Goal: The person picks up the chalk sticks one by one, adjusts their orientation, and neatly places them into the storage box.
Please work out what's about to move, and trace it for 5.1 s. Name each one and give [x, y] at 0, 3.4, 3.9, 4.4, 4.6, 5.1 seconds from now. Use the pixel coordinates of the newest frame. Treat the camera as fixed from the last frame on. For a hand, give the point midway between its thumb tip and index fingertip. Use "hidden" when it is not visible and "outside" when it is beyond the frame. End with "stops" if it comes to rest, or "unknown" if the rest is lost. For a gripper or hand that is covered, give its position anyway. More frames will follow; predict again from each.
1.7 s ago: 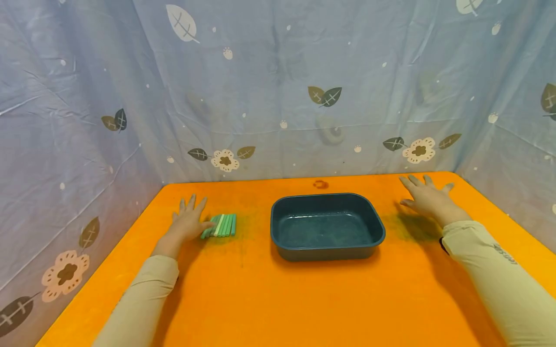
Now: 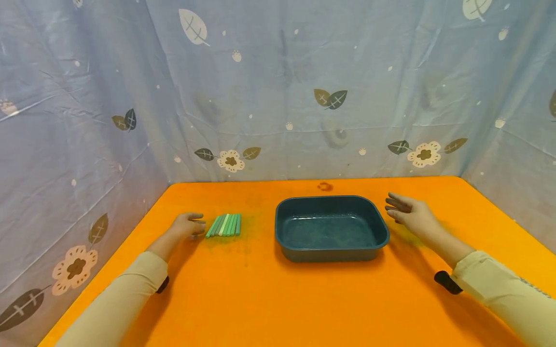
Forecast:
green chalk stick: [212, 227] hidden hidden hidden [240, 217] [255, 214]
right hand: [390, 201] [382, 210] stops

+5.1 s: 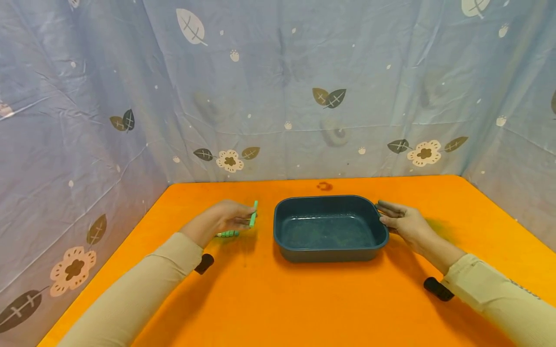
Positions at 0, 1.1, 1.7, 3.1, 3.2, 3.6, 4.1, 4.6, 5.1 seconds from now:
green chalk stick: [254, 214] [290, 205] [308, 204] [333, 202] [335, 202] [338, 205] [347, 215] [355, 223] [358, 228]
left hand: [257, 211] [294, 205] [312, 202] [337, 200] [338, 200] [342, 203] [352, 214] [360, 224] [363, 229]

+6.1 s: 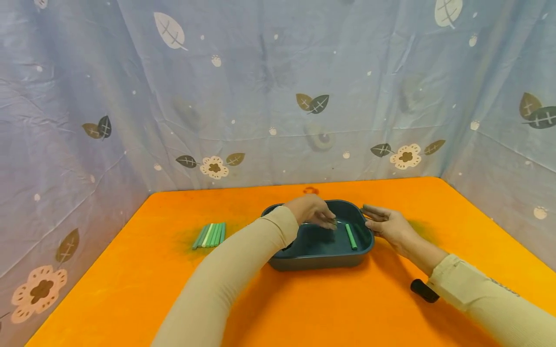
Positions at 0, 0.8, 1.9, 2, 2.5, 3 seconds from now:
left hand: [338, 220] [305, 204] [270, 211] [266, 211] [250, 214] [233, 216]

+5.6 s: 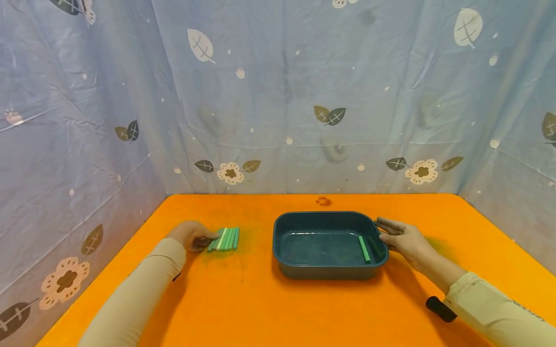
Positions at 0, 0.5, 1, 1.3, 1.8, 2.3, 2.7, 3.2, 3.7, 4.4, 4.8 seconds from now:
gray-green chalk stick: hidden hidden [211, 237] [212, 235] [218, 233] [231, 230] [244, 227] [264, 228] [274, 227] [288, 224] [298, 221]

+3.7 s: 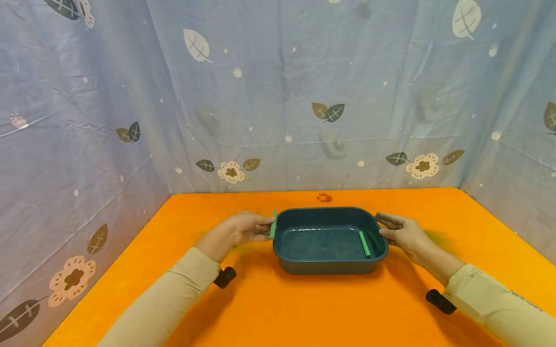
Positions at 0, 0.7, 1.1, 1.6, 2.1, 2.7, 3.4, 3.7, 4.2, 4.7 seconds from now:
gray-green chalk stick: [274, 225] [287, 221] [297, 218] [311, 215] [322, 214] [339, 218] [348, 233] [352, 238] [357, 244] [361, 245]
left hand: [277, 222] [290, 219] [301, 216] [316, 212] [328, 211] [343, 215] [353, 232] [357, 238] stops

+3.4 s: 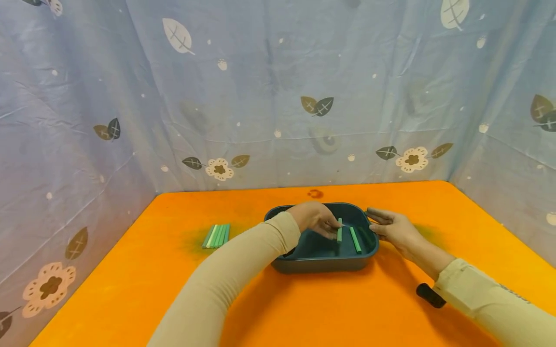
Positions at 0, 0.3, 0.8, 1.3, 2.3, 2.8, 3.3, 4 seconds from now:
gray-green chalk stick: [340, 229] [344, 234] [348, 240] stops
left hand: [344, 228] [348, 234] [351, 238] [351, 236] [319, 207] [297, 208] [283, 213] [262, 220]

